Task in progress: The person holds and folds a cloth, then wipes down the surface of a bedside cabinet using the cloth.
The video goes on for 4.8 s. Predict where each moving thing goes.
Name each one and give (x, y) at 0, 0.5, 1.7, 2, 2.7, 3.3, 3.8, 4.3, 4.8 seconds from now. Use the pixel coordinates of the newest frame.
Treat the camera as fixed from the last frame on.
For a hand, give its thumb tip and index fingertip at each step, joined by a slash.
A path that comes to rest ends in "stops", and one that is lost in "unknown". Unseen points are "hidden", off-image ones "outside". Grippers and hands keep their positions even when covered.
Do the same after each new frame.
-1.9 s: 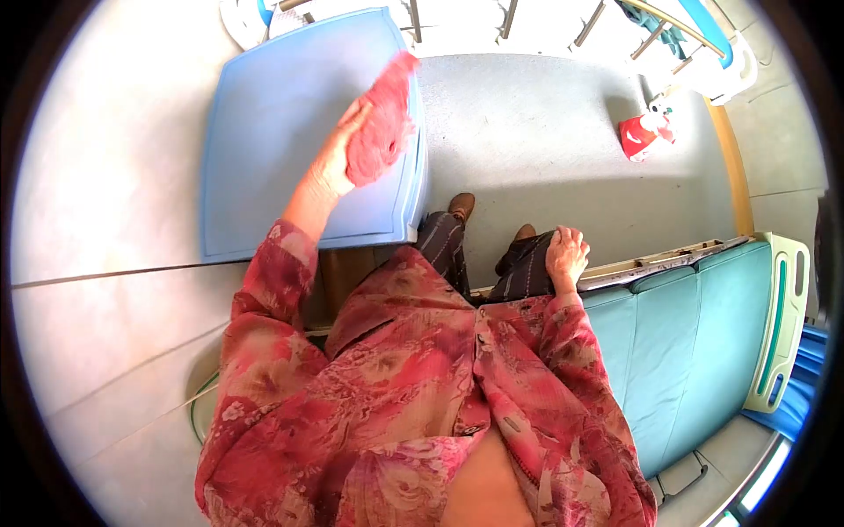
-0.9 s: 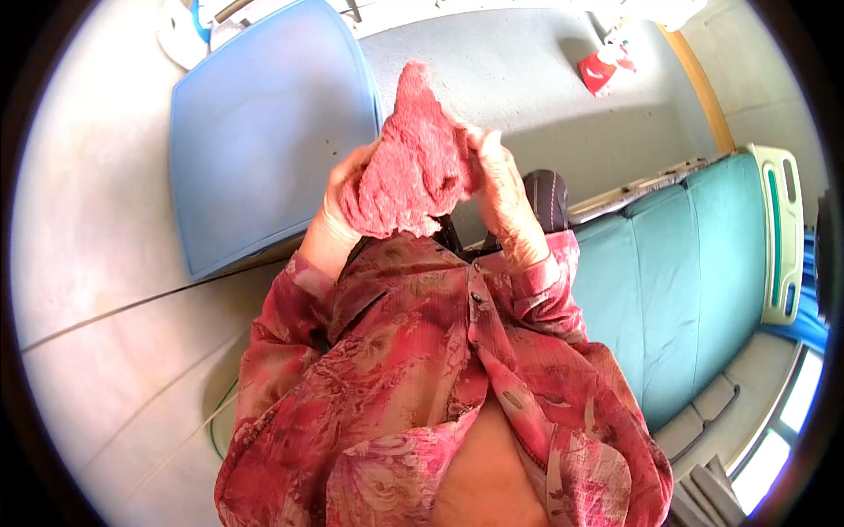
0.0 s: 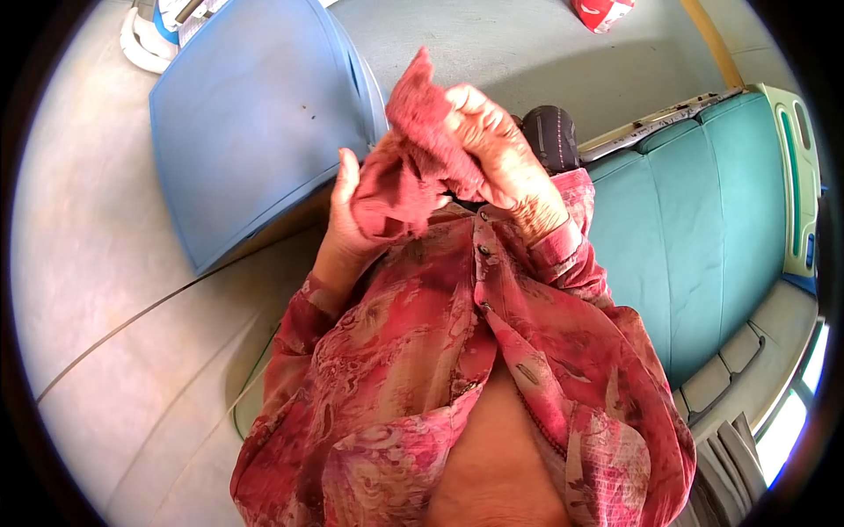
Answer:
pinkish-red cloth: (414, 155) (409, 162) (361, 139) (240, 93) (281, 76) (253, 1) (304, 111) (297, 25) (296, 15)
left hand: (336, 145)/(417, 133) (370, 161)/(371, 133) (275, 132)/(329, 90) (189, 106)/(214, 65) (305, 95)/(273, 75) (261, 4)/(246, 1) (306, 147)/(308, 119) (281, 31)/(287, 17) (293, 26)/(287, 16)
right hand: (454, 112)/(441, 116) (460, 114)/(447, 99) (423, 203)/(402, 180) (452, 179)/(435, 162) (511, 138)/(513, 128) (508, 125)/(514, 119) (483, 124)/(483, 121) (317, 171)/(329, 167) (325, 172)/(322, 168)

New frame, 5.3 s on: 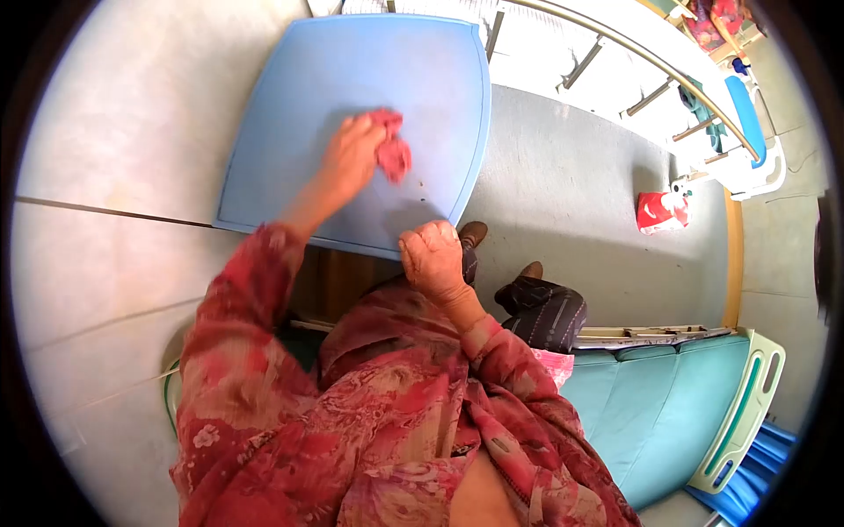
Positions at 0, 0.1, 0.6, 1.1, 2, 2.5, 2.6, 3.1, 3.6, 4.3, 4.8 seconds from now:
pinkish-red cloth: (389, 142) (395, 95) (394, 59) (367, 116) (445, 141) (416, 98) (418, 111) (392, 102) (311, 52) (431, 69) (420, 180)
left hand: (378, 146)/(388, 134) (380, 96)/(393, 85) (373, 57)/(377, 42) (352, 123)/(365, 105) (425, 156)/(442, 145) (402, 111)/(408, 108) (397, 120)/(407, 117) (385, 119)/(390, 117) (306, 63)/(308, 52) (409, 63)/(418, 47) (392, 206)/(406, 199)
right hand: (402, 244)/(405, 240) (405, 244)/(406, 239) (404, 248)/(405, 236) (405, 265)/(399, 252) (410, 261)/(406, 245) (408, 251)/(404, 237) (404, 253)/(400, 239) (411, 250)/(404, 238) (413, 249)/(407, 238) (408, 249)/(405, 237) (404, 248)/(404, 237)

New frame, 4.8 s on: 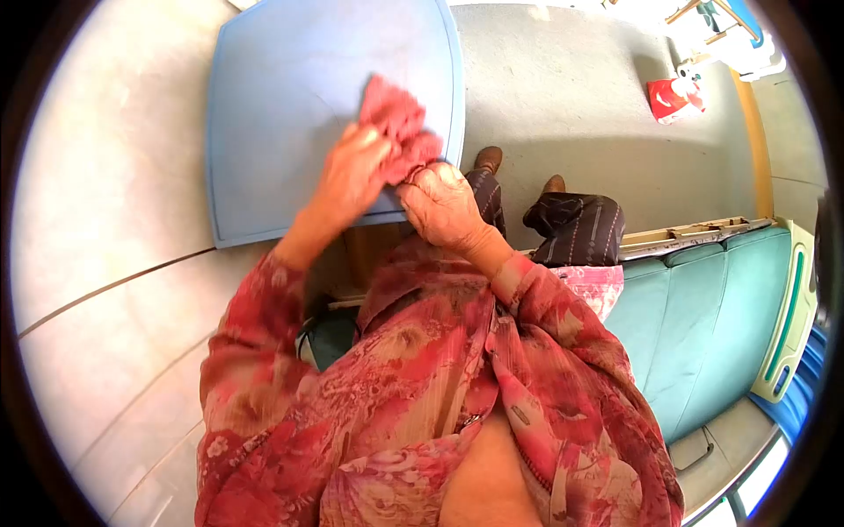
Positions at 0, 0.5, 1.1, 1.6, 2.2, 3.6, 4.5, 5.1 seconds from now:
pinkish-red cloth: (398, 126) (430, 19) (381, 145) (316, 94) (249, 186) outside (243, 14) (234, 73)
left hand: (378, 164)/(389, 152) (403, 9)/outside (376, 180)/(381, 162) (302, 109)/(301, 91) (246, 198)/(239, 183) outside (235, 17)/(243, 12) (225, 88)/(227, 77)

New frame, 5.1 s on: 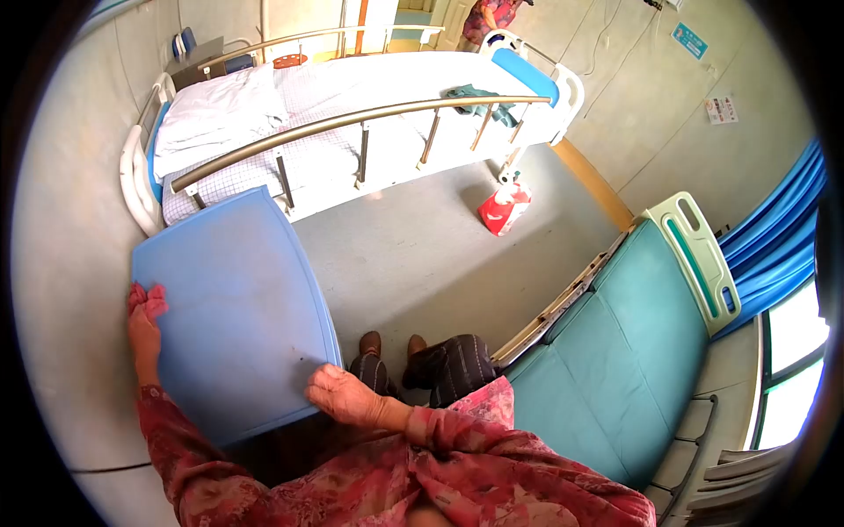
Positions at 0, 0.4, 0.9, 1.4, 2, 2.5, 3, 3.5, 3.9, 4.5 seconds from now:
pinkish-red cloth: (150, 299) (169, 398) (174, 403) (161, 282) (228, 342) (219, 269) (237, 206) (293, 243) (300, 289) (286, 332)
left hand: (146, 313)/(146, 302) (179, 413)/(169, 399) (176, 414)/(160, 396) (166, 283)/(154, 277) (251, 371)/(239, 340) (224, 269)/(210, 250) (259, 205)/(253, 189) (301, 249)/(295, 223) (302, 306)/(306, 287) (286, 342)/(288, 317)
right hand: (320, 402)/(312, 395) (446, 346)/(448, 332) (450, 345)/(452, 338) (449, 348)/(452, 343) (451, 346)/(453, 341) (448, 344)/(450, 340) (450, 349)/(452, 347) (475, 376)/(481, 370) (469, 365)/(469, 361) (460, 356)/(461, 351)

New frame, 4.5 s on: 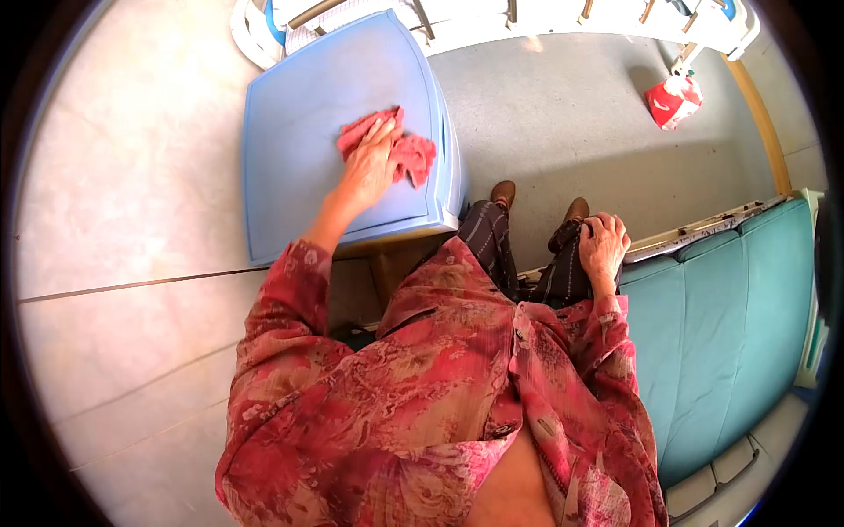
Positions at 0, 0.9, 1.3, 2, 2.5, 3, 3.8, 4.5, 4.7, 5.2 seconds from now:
pinkish-red cloth: (393, 146) (388, 34) (427, 119) (408, 114) (400, 36) (426, 129) (387, 83) (398, 72) (413, 141) (414, 161)
left hand: (390, 157)/(398, 132) (399, 33)/(391, 29) (426, 144)/(439, 119) (403, 127)/(412, 88) (395, 32)/(392, 18) (437, 149)/(444, 126) (378, 84)/(378, 72) (389, 84)/(392, 72) (402, 159)/(413, 140) (399, 171)/(407, 151)

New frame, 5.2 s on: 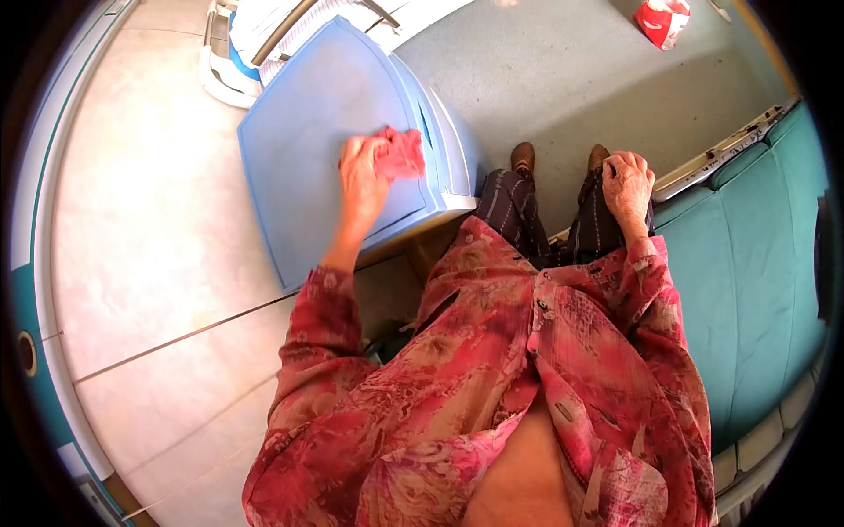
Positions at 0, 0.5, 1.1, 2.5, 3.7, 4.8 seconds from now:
pinkish-red cloth: (397, 153) (348, 41) (383, 154) (380, 144) (371, 99) (347, 59)
left hand: (386, 167)/(386, 146) (345, 44)/(335, 36) (381, 161)/(372, 146) (372, 149)/(369, 130) (365, 107)/(360, 91) (344, 65)/(338, 53)

